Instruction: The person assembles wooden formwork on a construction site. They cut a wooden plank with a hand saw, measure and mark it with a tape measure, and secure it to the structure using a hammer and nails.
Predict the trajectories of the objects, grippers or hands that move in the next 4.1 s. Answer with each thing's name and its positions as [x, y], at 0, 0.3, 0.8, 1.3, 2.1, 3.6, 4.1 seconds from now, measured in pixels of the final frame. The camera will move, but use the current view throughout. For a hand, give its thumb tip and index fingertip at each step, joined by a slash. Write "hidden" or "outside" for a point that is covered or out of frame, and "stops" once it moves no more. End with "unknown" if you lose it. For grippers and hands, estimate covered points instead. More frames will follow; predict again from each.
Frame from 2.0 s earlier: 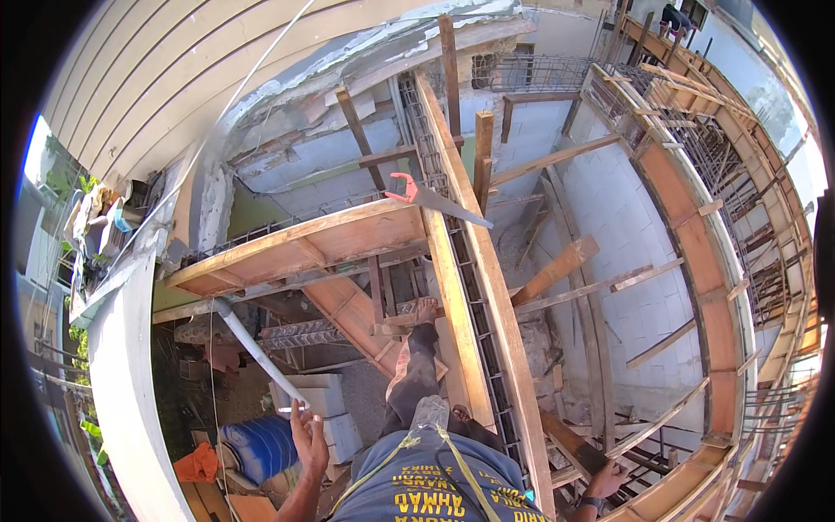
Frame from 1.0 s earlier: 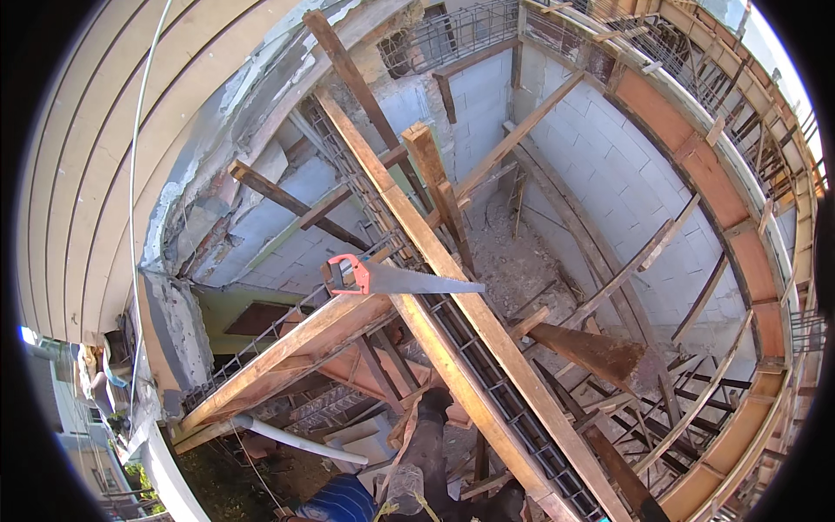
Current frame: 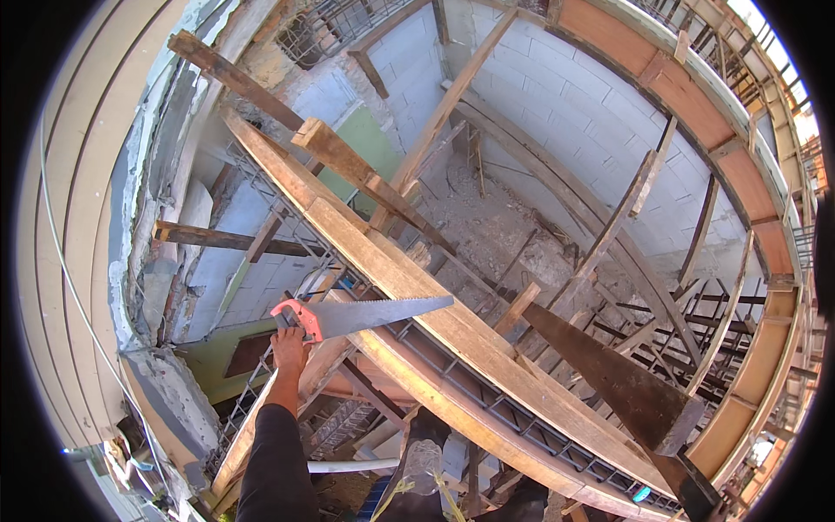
hand saw with red handle: [350, 316] [342, 332] [329, 332] [434, 355] hidden outside outside
left hand: [310, 348]/[301, 333] [296, 371]/[288, 358] [317, 419]/[316, 412] [414, 469]/[399, 461] unknown
right hand: [725, 498]/[729, 499] [714, 500]/[717, 501] [705, 501]/[702, 505] [708, 491]/[702, 499] [720, 513]/[724, 509] outside outside

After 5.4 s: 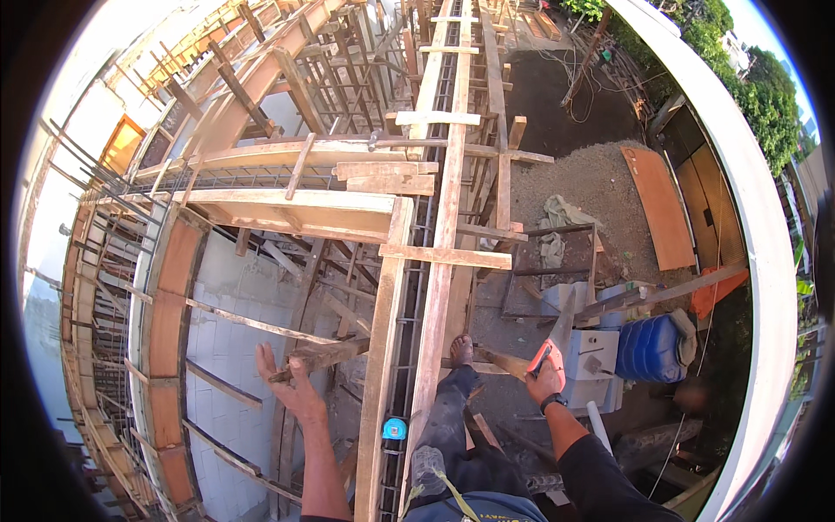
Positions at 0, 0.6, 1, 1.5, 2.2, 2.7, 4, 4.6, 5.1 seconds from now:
hand saw with red handle: [557, 337] [569, 347] [638, 292] [574, 134] [397, 201] [407, 225] [402, 216] stops
left hand: [285, 364]/[262, 351] [272, 376]/[290, 381] [277, 378]/[295, 384] [284, 380]/[307, 383] [279, 431]/[302, 429] [290, 426]/[313, 421] [254, 402]/[267, 393] [278, 376]/[301, 425] [477, 250]/[481, 268]
right hand: [527, 374]/[538, 366] [548, 382]/[563, 367] [614, 325]/[629, 318] [598, 190]/[597, 174] [453, 188]/[440, 190] [462, 212]/[448, 215] [460, 205]/[446, 208] [458, 206]/[443, 209] [451, 204]/[441, 206]

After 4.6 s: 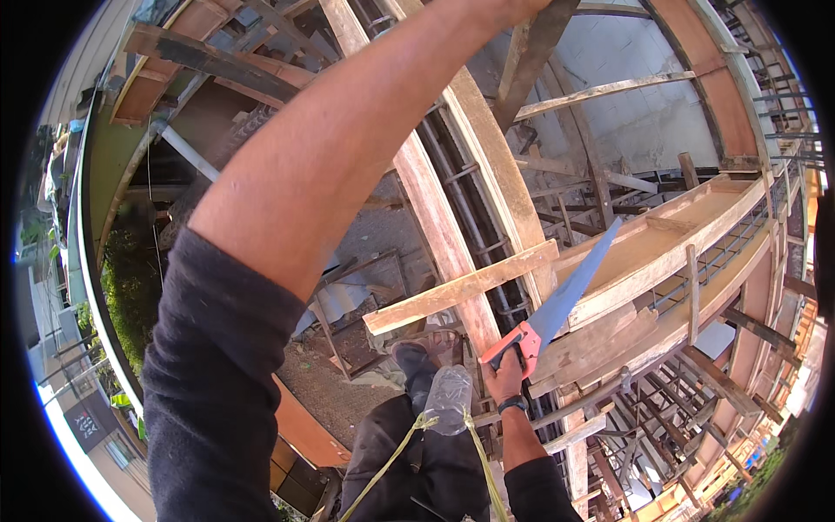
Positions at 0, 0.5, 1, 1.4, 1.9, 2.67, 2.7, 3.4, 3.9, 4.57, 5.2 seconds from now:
hand saw with red handle: [552, 311] [557, 311] [553, 311] [553, 306] [558, 369] [484, 374] [484, 374] [479, 374] [482, 364] [483, 382] [473, 369]
left hand: outside [426, 322]/[411, 301] [419, 318]/[409, 296] [422, 318]/[408, 296] [435, 311]/[414, 299] [444, 281]/[434, 288] stops
right hand: [482, 362]/[499, 350] [491, 361]/[504, 352] [493, 358]/[505, 349] [492, 357]/[504, 350] [516, 455]/[529, 445] [497, 458]/[501, 444] [495, 458]/[499, 445] [486, 465]/[497, 446] [492, 459]/[499, 440] [490, 459]/[499, 444] [477, 460]/[488, 441]

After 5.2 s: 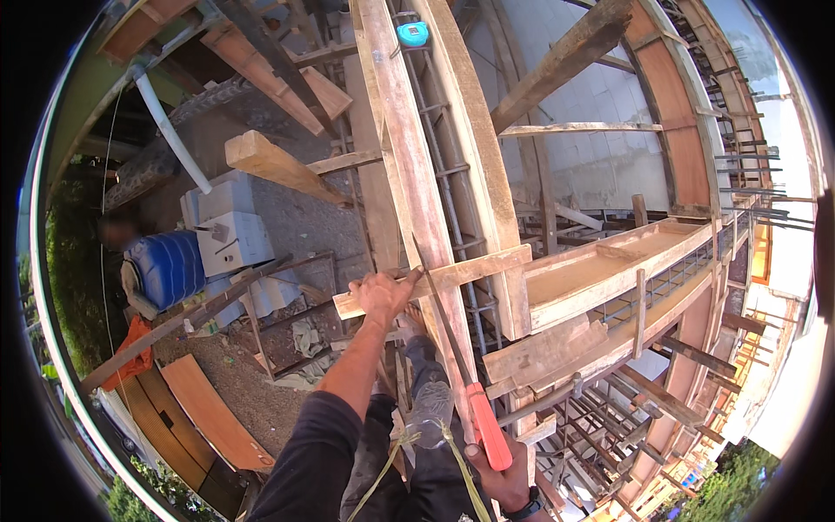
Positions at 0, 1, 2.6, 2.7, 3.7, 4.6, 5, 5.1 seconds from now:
hand saw with red handle: [457, 355] [451, 340] [448, 326] [457, 348] [473, 359] [473, 370] [474, 367] [447, 296]
left hand: [419, 273]/[399, 279] [401, 276]/[396, 277] [365, 308]/[369, 293] [364, 309]/[368, 294] [366, 299]/[371, 286] [369, 302]/[373, 288] stops
right hand: [467, 449]/[472, 430] [462, 420]/[465, 425] [472, 417]/[472, 410] [477, 436]/[476, 426] [509, 421]/[509, 422] [502, 433]/[502, 428] [500, 430]/[500, 424] [476, 366]/[477, 370]

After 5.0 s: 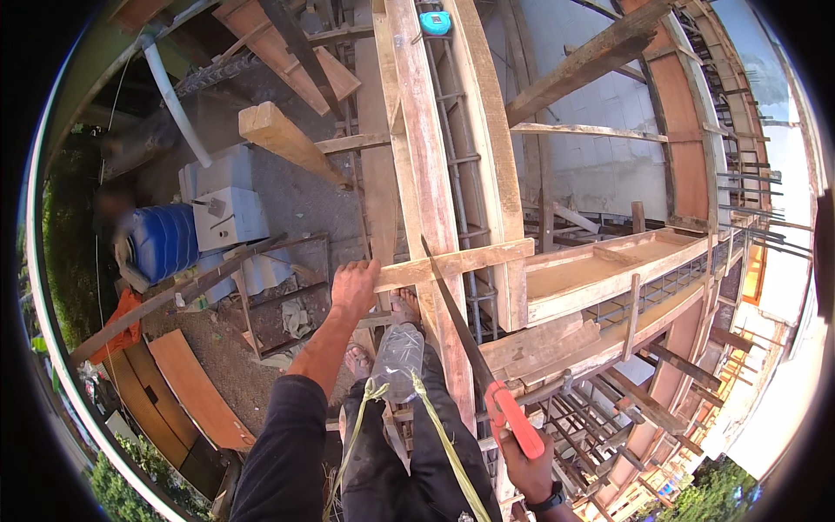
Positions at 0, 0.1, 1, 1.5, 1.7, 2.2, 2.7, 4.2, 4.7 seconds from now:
hand saw with red handle: [475, 355] [454, 282] [446, 253] [446, 285] [469, 360] [452, 287] [440, 264] [457, 341] [479, 313]
short wooden plank piece: [389, 277] [394, 275] [394, 277] [388, 279] [389, 278] [394, 273] [387, 279] [383, 286] [319, 299]
thin wooden sliver: hidden hidden hidden hidden hidden hidden [397, 261] [386, 260] [329, 296]
left hand: [371, 285]/[373, 272] [377, 287]/[376, 270] [375, 292]/[373, 278] [368, 283]/[369, 271] [371, 286]/[372, 274] [368, 282]/[370, 271] [371, 286]/[366, 269] [370, 295]/[361, 273] [344, 318]/[322, 311]
right hand: [497, 419]/[497, 413] [477, 354]/[477, 359] [465, 322]/[468, 335] [470, 358]/[471, 359] [489, 419]/[489, 409] [469, 354]/[470, 360] [459, 341]/[463, 347] [473, 396]/[475, 393] [492, 396]/[497, 383]

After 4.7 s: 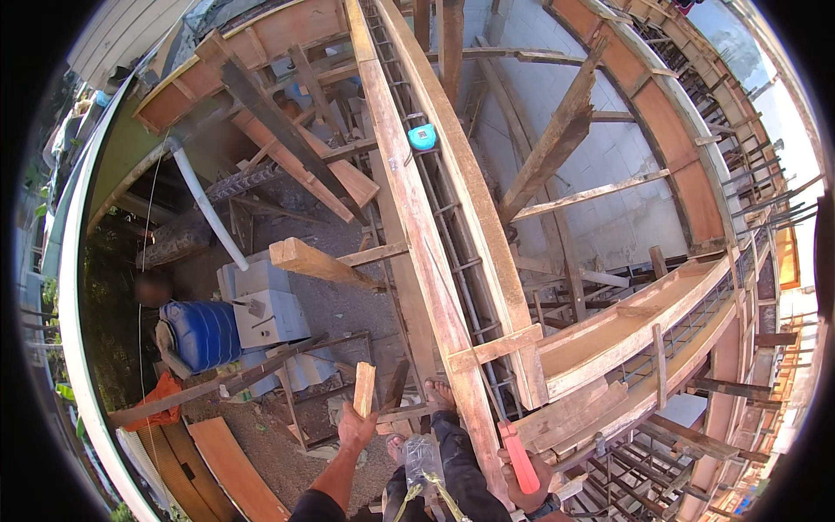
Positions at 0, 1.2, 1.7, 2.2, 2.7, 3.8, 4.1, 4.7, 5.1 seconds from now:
hand saw with red handle: [494, 398] [659, 60] [665, 66] [667, 70] [672, 71] [670, 68] [668, 66] [675, 76] [690, 88]
short wooden plank piece: [361, 393] [364, 342] [367, 341] [389, 338] [377, 343] [298, 212] [290, 204] [287, 214] [299, 219]
thin wooden sliver: [370, 390] [383, 335] [389, 335] [407, 336] [422, 336] hidden hidden hidden hidden
left hand: [384, 409]/[365, 403] [373, 366]/[406, 345] [378, 373]/[416, 348] [389, 362]/[361, 340] [386, 359]/[390, 346] [311, 220]/[298, 221] [306, 214]/[295, 224] [307, 219]/[295, 225] [313, 222]/[301, 228]
right hand: [510, 467]/[514, 456] [590, 68]/[605, 64] [591, 67]/[607, 64] [590, 67]/[606, 66] [592, 66]/[610, 64] [598, 71]/[616, 63] [596, 77]/[615, 68] [600, 97]/[611, 87] [610, 117]/[616, 105]

